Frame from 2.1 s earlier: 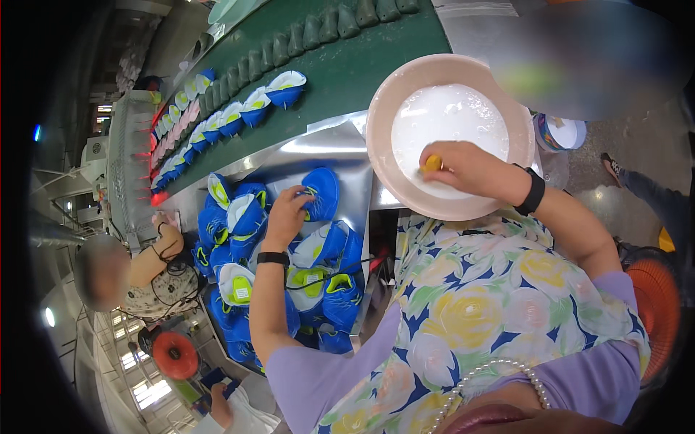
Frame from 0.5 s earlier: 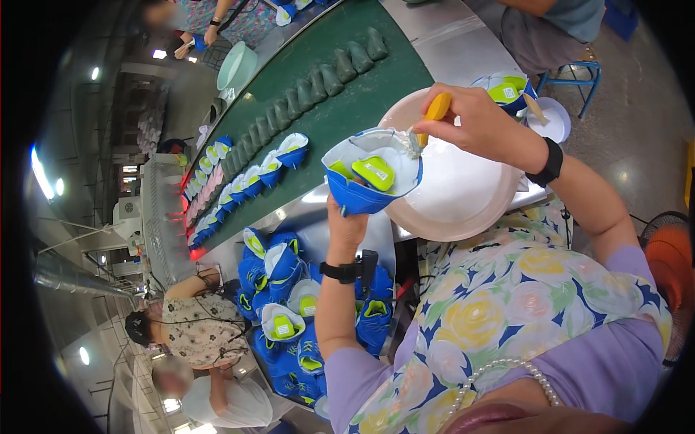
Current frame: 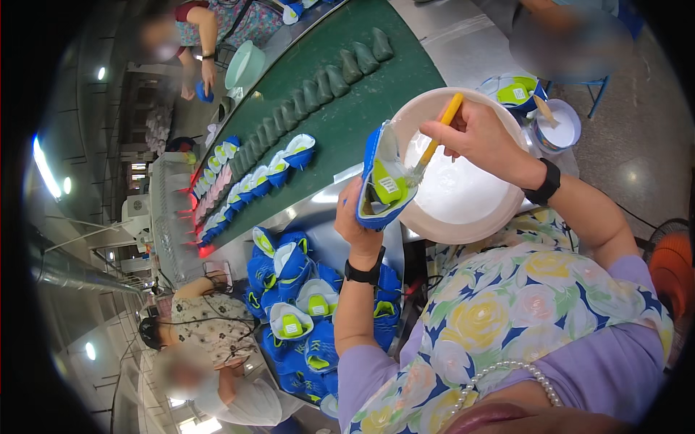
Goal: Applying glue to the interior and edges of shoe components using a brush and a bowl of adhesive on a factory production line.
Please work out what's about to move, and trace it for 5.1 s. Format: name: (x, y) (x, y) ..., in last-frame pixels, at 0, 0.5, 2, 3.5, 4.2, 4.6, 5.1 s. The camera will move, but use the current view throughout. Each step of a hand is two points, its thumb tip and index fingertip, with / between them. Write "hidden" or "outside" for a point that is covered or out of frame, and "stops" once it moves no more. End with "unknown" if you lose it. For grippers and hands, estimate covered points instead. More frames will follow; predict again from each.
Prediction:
yellow-handled glue brush: (437, 137) (454, 125) (484, 116) (470, 158) (441, 111) (454, 133) (451, 152)
blue shoe upper with lime tongue: (384, 177) (386, 180) (339, 147) (303, 147) stops
blue shoe upper with lime tongue: hidden hidden (373, 279) (367, 231) (390, 184) (391, 162) (420, 198)
left hand: (372, 195)/(357, 182) (356, 180)/(362, 165) (331, 158)/(331, 154) (359, 246)/(372, 231) (376, 195)/(361, 171) (354, 181)/(352, 160) (400, 178)/(423, 178)
right hand: (427, 132)/(435, 129) (452, 134)/(452, 121) (485, 106)/(486, 101) (471, 156)/(473, 148) (438, 117)/(442, 107) (444, 125)/(455, 128) (454, 167)/(448, 150)

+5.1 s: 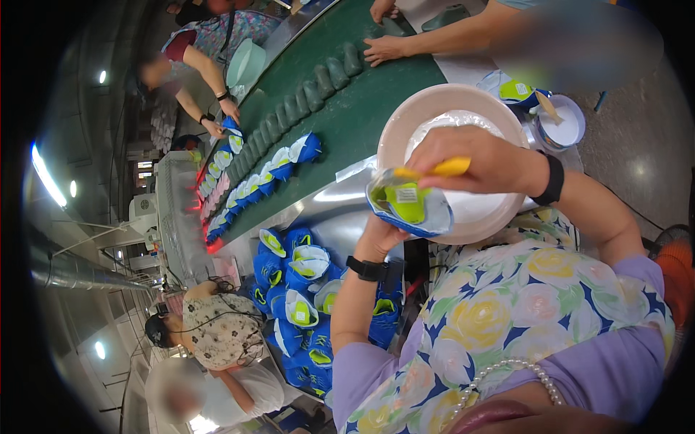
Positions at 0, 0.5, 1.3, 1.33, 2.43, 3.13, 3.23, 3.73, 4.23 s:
yellow-handled glue brush: (426, 170) (442, 148) (480, 128) (484, 128) (473, 159) (484, 158) (488, 159) (452, 181) (466, 127)
blue shoe upper with lime tongue: (409, 205) (409, 199) (308, 149) stops
blue shoe upper with lime tongue: hidden hidden hidden hidden (361, 245) (356, 240) (358, 234) (342, 212) (385, 188)
left hand: (390, 185)/(413, 184) (379, 190)/(396, 172) (327, 148)/(309, 142) (325, 150)/(307, 146) (376, 246)/(365, 229) (360, 240)/(354, 234) (359, 234)/(349, 222) (330, 221)/(321, 204) (369, 186)/(366, 165)
right hand: (429, 185)/(423, 169) (434, 156)/(438, 143) (484, 116)/(487, 114) (487, 116)/(490, 114) (468, 142)/(470, 142) (481, 143)/(484, 142) (489, 148)/(492, 146) (451, 184)/(458, 174) (465, 131)/(467, 119)

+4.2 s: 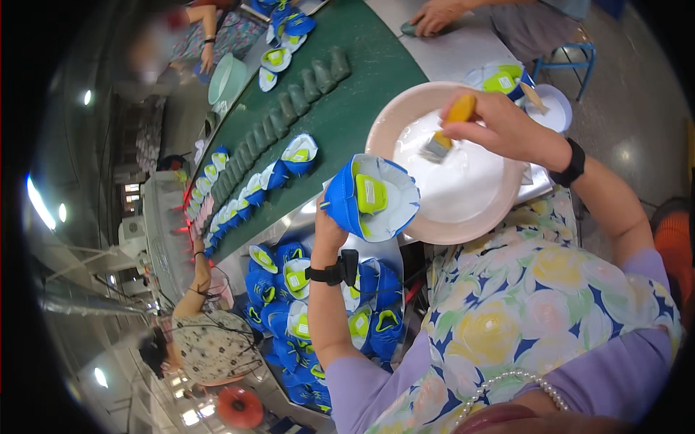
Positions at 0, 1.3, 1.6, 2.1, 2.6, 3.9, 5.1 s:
yellow-handled glue brush: (450, 127) (425, 204) (427, 212) (400, 217) (410, 167) (466, 125) (456, 159)
blue shoe upper with lime tongue: (371, 197) (430, 190) (430, 184) (411, 219) (394, 205) (316, 141) (300, 146)
left hand: (355, 196)/(351, 176) (396, 182)/(412, 189) (394, 181)/(416, 192) (379, 200)/(414, 191) (359, 201)/(385, 186) (316, 155)/(311, 150) (359, 249)/(362, 226)
right hand: (449, 131)/(450, 119) (437, 200)/(416, 204) (439, 204)/(409, 206) (411, 229)/(399, 213) (405, 177)/(410, 164) (466, 112)/(471, 110) (455, 165)/(458, 155)

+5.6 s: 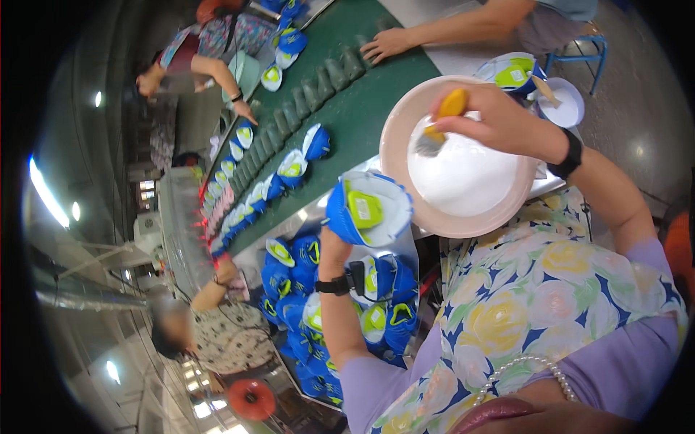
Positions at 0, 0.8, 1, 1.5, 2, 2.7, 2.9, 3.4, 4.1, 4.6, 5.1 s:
yellow-handled glue brush: (442, 122) (443, 134) (448, 127) (440, 150) (458, 140) (466, 127) (474, 132) (453, 166) (471, 139) (436, 115) (448, 136)
blue shoe upper with lime tongue: (369, 208) (369, 169) (376, 169) (424, 198) (419, 195) (330, 142) (313, 140) stops
blue shoe upper with lime tongue: hidden hidden hidden hidden hidden (307, 251) (307, 251) (314, 243) (340, 212) (400, 180) (387, 163)
left hand: (351, 209)/(343, 190) (354, 191)/(333, 177) (366, 183)/(348, 166) (403, 182)/(431, 176) (382, 184)/(396, 168) (333, 152)/(328, 144) (326, 159)/(317, 157) (324, 244)/(316, 244) (340, 229)/(326, 209) (375, 183)/(374, 164) (361, 185)/(348, 165)
right hand: (442, 129)/(443, 115) (432, 126)/(442, 131) (440, 137)/(445, 132) (441, 173)/(438, 154) (449, 143)/(450, 130) (473, 123)/(472, 116) (479, 125)/(478, 121) (452, 164)/(454, 157) (469, 147)/(472, 139) (431, 121)/(437, 104) (437, 130)/(455, 132)

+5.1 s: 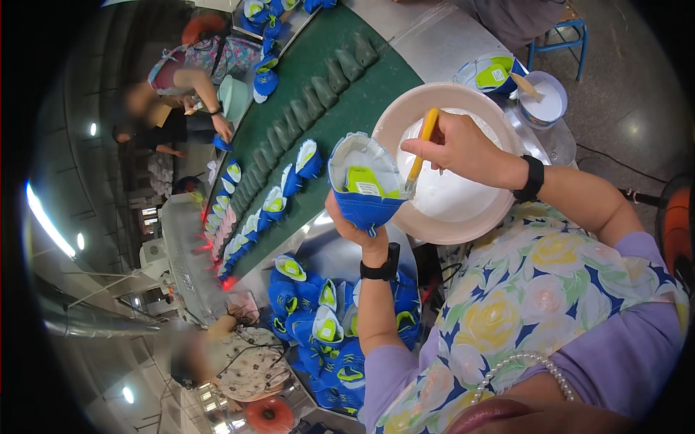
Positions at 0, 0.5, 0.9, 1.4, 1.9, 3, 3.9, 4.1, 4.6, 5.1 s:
yellow-handled glue brush: (421, 150) (418, 174) (416, 166) (430, 133) (443, 127) (450, 160) (472, 144) (452, 129) (441, 121) (444, 121)
blue shoe upper with lime tongue: (367, 182) (401, 209) (395, 197) (401, 203) (345, 174) (316, 156) stops
blue shoe upper with lime tongue: hidden hidden hidden hidden hidden (298, 262) (375, 241) (355, 232) (375, 177) (381, 182)
left hand: (346, 205)/(333, 187) (384, 196)/(409, 191) (387, 193)/(408, 189) (371, 191)/(383, 175) (339, 186)/(336, 176) (297, 264)/(294, 260) (366, 242)/(363, 228) (345, 233)/(336, 213) (376, 204)/(349, 182) (341, 192)/(340, 176)
right hand: (409, 146)/(428, 145) (422, 194)/(417, 177) (417, 185)/(414, 168) (422, 152)/(424, 135) (441, 123)/(446, 112) (444, 162)/(453, 154) (468, 149)/(472, 138) (451, 135)/(453, 118) (428, 127)/(447, 112) (438, 126)/(446, 114)

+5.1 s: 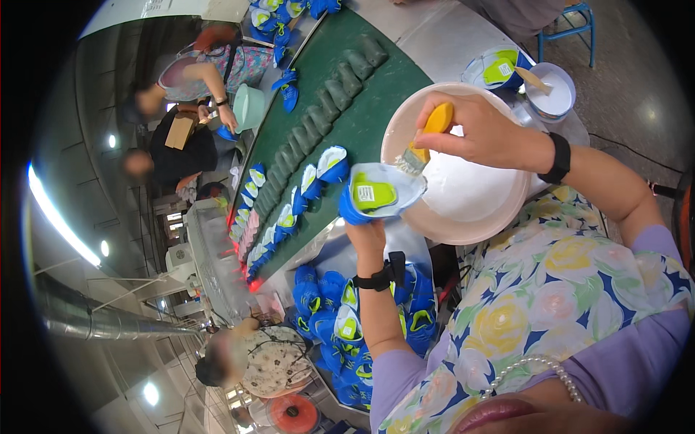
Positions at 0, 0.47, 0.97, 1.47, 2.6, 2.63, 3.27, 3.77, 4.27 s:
yellow-handled glue brush: (426, 138) (419, 166) (414, 152) (479, 133) (484, 141) (484, 141) (485, 141) (474, 183) (472, 114)
blue shoe upper with lime tongue: (381, 192) (405, 205) (404, 200) (352, 151) (338, 144) stops
blue shoe upper with lime tongue: hidden hidden hidden hidden hidden hidden (397, 233) (398, 230) (393, 204)
left hand: (350, 201)/(350, 186) (382, 199)/(413, 186) (369, 194)/(379, 173) (348, 159)/(341, 154) (353, 269)/(351, 266) (353, 265)/(351, 261) (400, 242)/(389, 232) (397, 234)/(389, 220) (371, 206)/(370, 189)
right hand: (419, 144)/(428, 131) (418, 190)/(417, 172) (420, 172)/(420, 153) (480, 124)/(482, 116) (480, 125)/(482, 122) (480, 125)/(482, 122) (481, 127)/(480, 124) (479, 184)/(475, 174) (481, 123)/(479, 111)

